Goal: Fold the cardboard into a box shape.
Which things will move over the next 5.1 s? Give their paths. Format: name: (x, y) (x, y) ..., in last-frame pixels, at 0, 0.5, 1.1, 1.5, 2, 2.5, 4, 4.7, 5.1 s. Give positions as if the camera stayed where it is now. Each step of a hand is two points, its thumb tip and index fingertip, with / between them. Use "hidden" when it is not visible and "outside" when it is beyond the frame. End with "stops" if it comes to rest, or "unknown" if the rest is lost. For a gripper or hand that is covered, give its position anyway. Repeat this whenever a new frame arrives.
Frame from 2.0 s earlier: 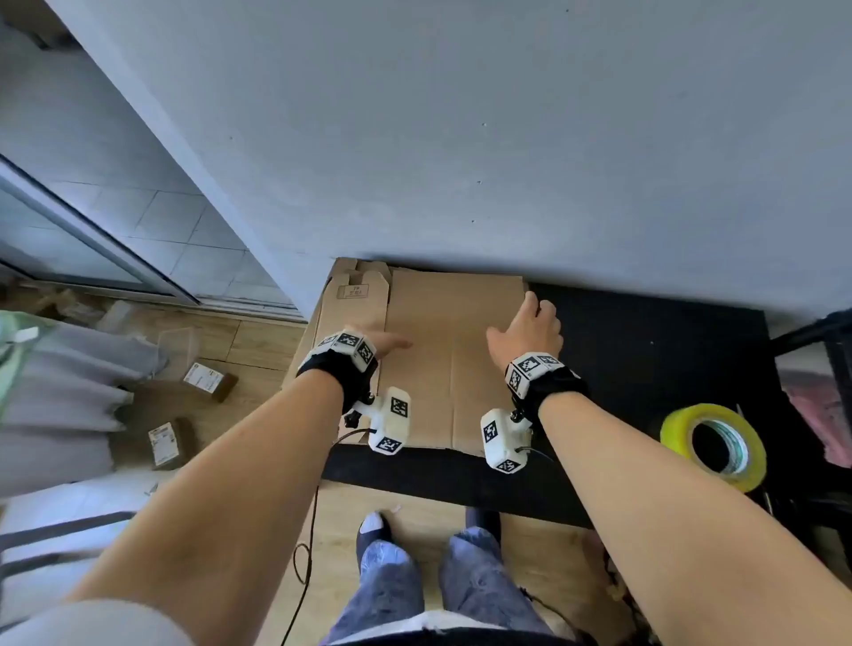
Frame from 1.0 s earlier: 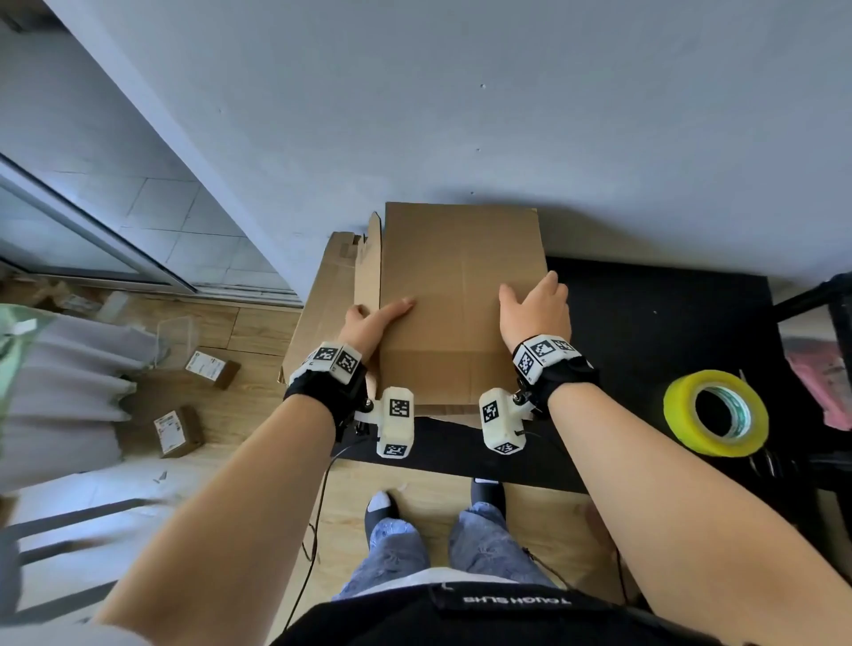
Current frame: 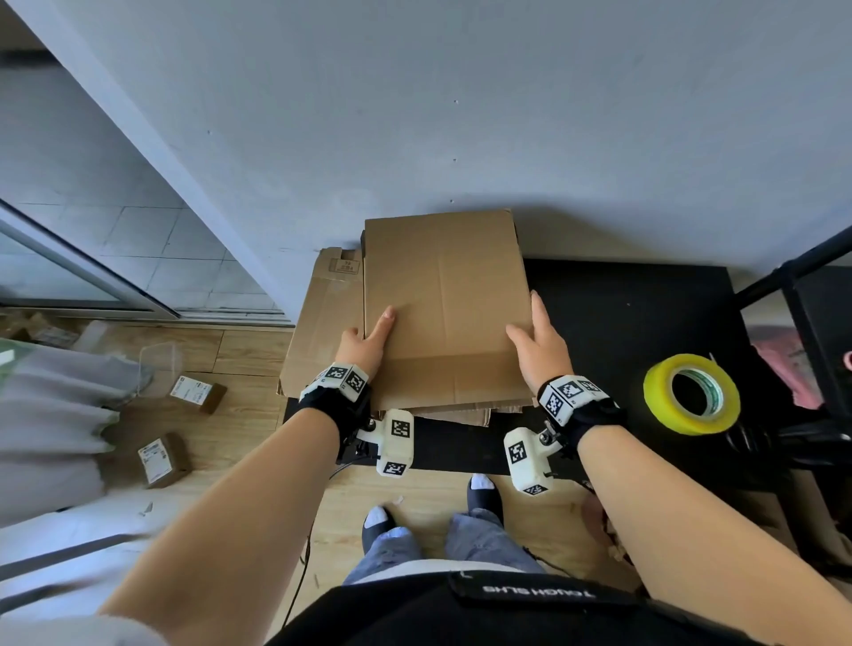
brown cardboard box: (446, 309) (448, 276) (458, 234) (465, 250) (471, 253) (473, 235) (457, 228) (457, 220) (469, 218)
left hand: (390, 303)/(362, 328) (389, 267)/(358, 283) (380, 151)/(352, 188) (403, 202)/(367, 189) (391, 222)/(370, 229) (395, 225)/(383, 222) (432, 224)/(415, 198) (437, 238)/(401, 155) (453, 240)/(412, 131)
right hand: (512, 325)/(535, 293) (517, 273)/(525, 269) (580, 116)/(583, 130) (547, 205)/(600, 170) (580, 208)/(606, 203) (541, 168)/(600, 172) (511, 195)/(555, 145) (536, 228)/(571, 166) (517, 219)/(532, 239)

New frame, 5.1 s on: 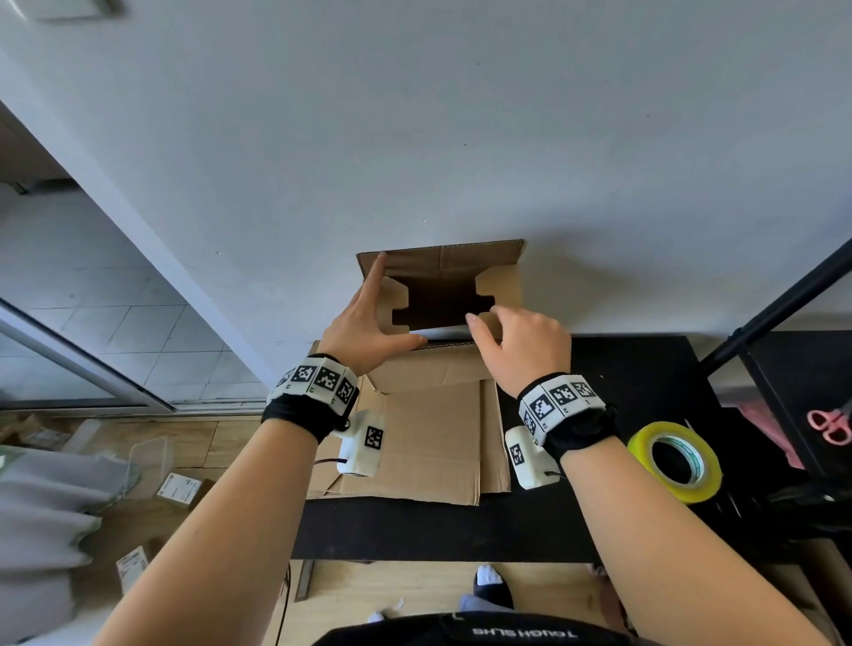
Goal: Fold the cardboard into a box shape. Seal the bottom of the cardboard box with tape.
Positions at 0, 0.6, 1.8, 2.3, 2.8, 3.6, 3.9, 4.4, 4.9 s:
yellow roll of packing tape: (675, 461) (675, 461) (675, 461) (675, 461) (675, 461) (675, 461) (700, 460) (652, 428) (529, 388)
left hand: (422, 336)/(383, 251) (409, 330)/(387, 285) (407, 322)/(347, 256) (403, 304)/(371, 273) (402, 302)/(368, 271) (561, 314)/(562, 297) (599, 396)/(600, 390) (579, 420)/(577, 409) (519, 352)/(519, 380)
right hand: (476, 316)/(493, 329) (468, 312)/(499, 306) (489, 304)/(515, 257) (491, 292)/(513, 272) (492, 289)/(521, 278) (598, 332)/(626, 319) (639, 439)/(665, 429) (640, 423)/(642, 427) (538, 363)/(531, 362)

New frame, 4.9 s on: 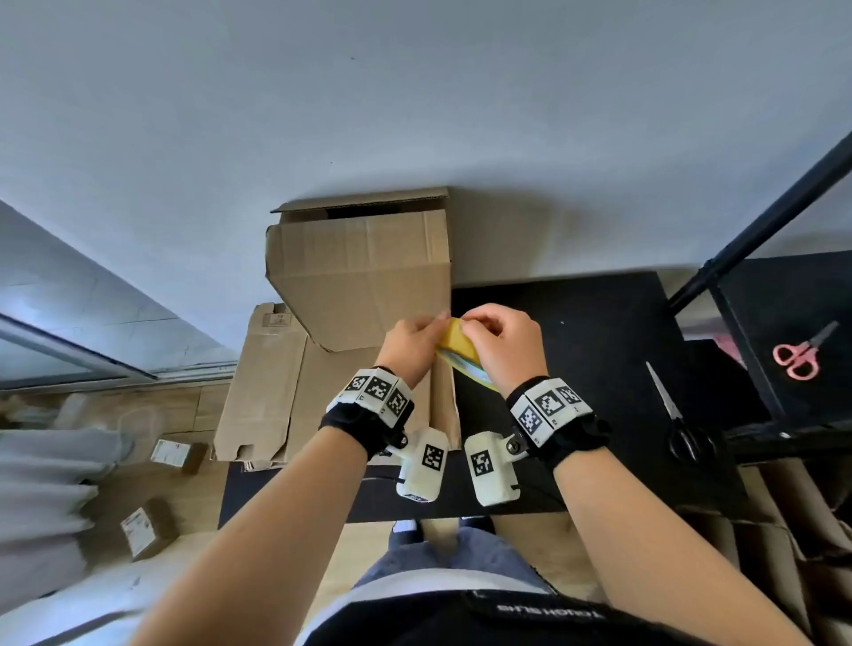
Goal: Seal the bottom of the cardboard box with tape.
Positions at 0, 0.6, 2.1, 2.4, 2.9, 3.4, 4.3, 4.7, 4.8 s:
yellow roll of packing tape: (461, 349) (392, 322) (331, 313) (325, 306) (310, 301) (333, 299) (342, 291) stops
left hand: (450, 309)/(452, 340) (361, 268)/(367, 300) (290, 239)/(298, 294) (273, 258)/(276, 300) (252, 260)/(248, 300) (279, 250)/(276, 293) (283, 245)/(282, 284) (282, 253)/(283, 285) (284, 257)/(278, 288)
right hand: (465, 323)/(459, 321) (373, 294)/(363, 282) (318, 292)/(332, 278) (326, 278)/(340, 288) (370, 257)/(375, 277) (319, 260)/(336, 268) (332, 260)/(333, 250) (333, 264)/(329, 250) (351, 262)/(332, 251)

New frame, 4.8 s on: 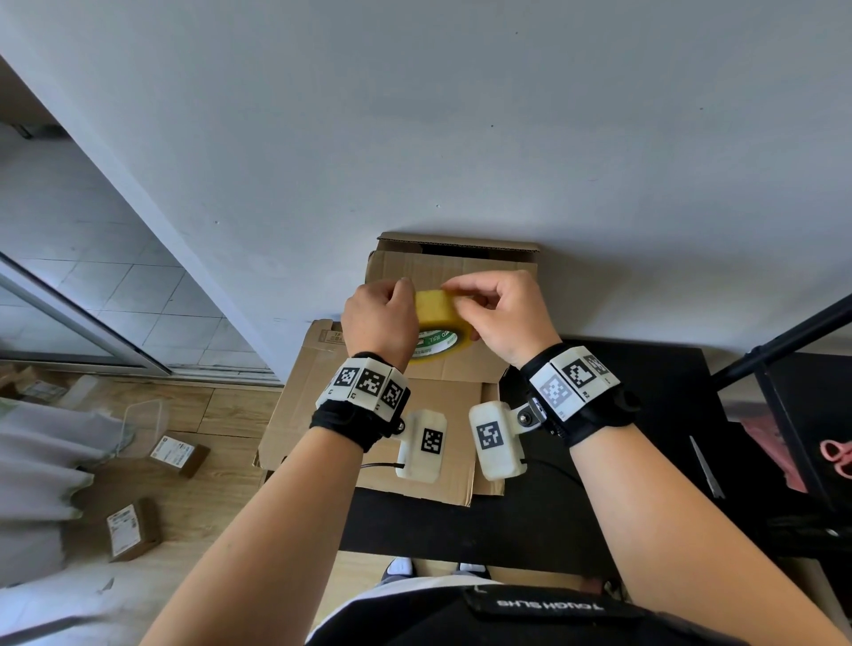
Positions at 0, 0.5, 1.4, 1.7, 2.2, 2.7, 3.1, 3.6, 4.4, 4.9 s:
yellow roll of packing tape: (434, 325) (440, 328) (439, 332) (439, 338) (433, 337) (435, 320) (435, 312) stops
left hand: (399, 284)/(396, 312) (405, 281)/(400, 313) (394, 289)/(392, 320) (395, 296)/(393, 328) (389, 296)/(386, 326) (392, 275)/(389, 309) (391, 272)/(389, 302) stops
right hand: (459, 299)/(444, 286) (448, 294)/(449, 295) (447, 291)/(448, 291) (448, 299)/(448, 298) (464, 306)/(441, 294) (445, 289)/(444, 281) (445, 289)/(442, 274) (458, 281)/(439, 270) (455, 286)/(439, 270) (447, 281)/(441, 271)

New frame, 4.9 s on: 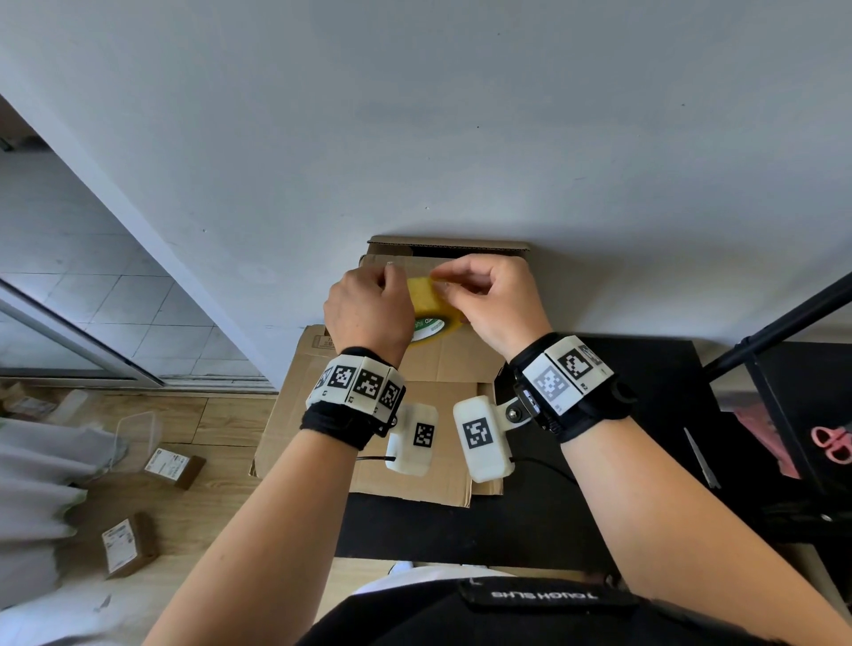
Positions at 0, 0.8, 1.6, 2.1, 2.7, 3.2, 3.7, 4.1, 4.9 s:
left hand: (383, 275)/(382, 304) (380, 261)/(375, 293) (384, 274)/(376, 300) (386, 275)/(376, 303) (383, 273)/(375, 300) (377, 278)/(375, 304) (378, 273)/(376, 304) (396, 252)/(393, 306) (408, 267)/(399, 311)
right hand: (438, 283)/(432, 274) (436, 289)/(430, 263) (439, 299)/(430, 275) (437, 304)/(428, 277) (435, 288)/(428, 270) (435, 294)/(426, 272) (448, 285)/(428, 270) (439, 274)/(433, 273) (452, 283)/(460, 299)

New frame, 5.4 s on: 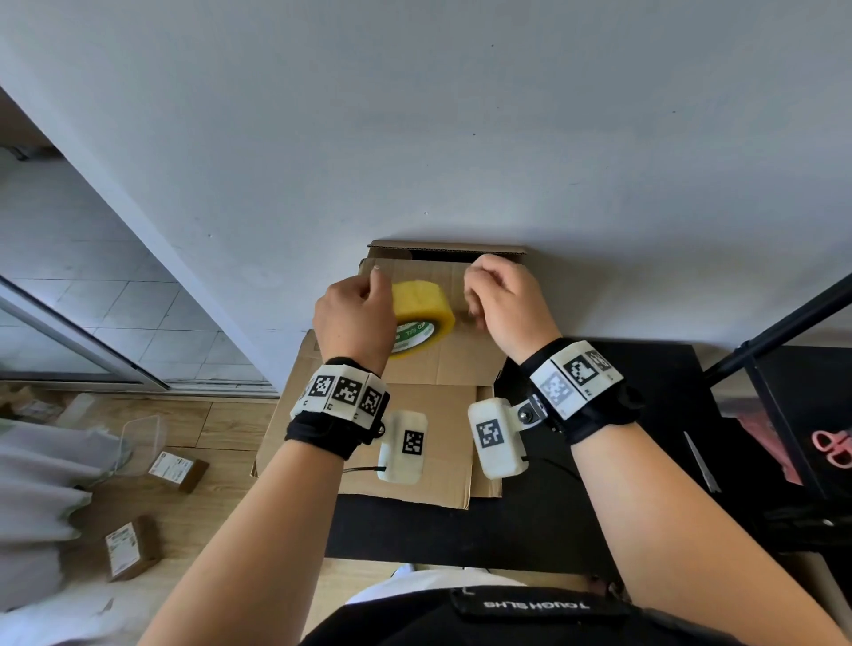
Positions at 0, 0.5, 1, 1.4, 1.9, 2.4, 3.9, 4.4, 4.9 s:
yellow roll of packing tape: (415, 317) (426, 309) (425, 314) (417, 324) (422, 319) (420, 325) (450, 338) (429, 341) (438, 347)
left hand: (377, 273)/(368, 311) (403, 266)/(396, 308) (403, 271)/(394, 315) (381, 274)/(361, 309) (382, 275)/(366, 309) (382, 282)/(368, 313) (430, 272)/(421, 313) (394, 290)/(405, 324) (415, 297)/(435, 309)
right hand: (470, 274)/(468, 298) (447, 283)/(455, 299) (446, 290)/(451, 304) (472, 279)/(476, 306) (482, 284)/(462, 292) (446, 292)/(456, 292) (498, 267)/(503, 259) (538, 248)/(540, 246) (433, 324)/(429, 308)

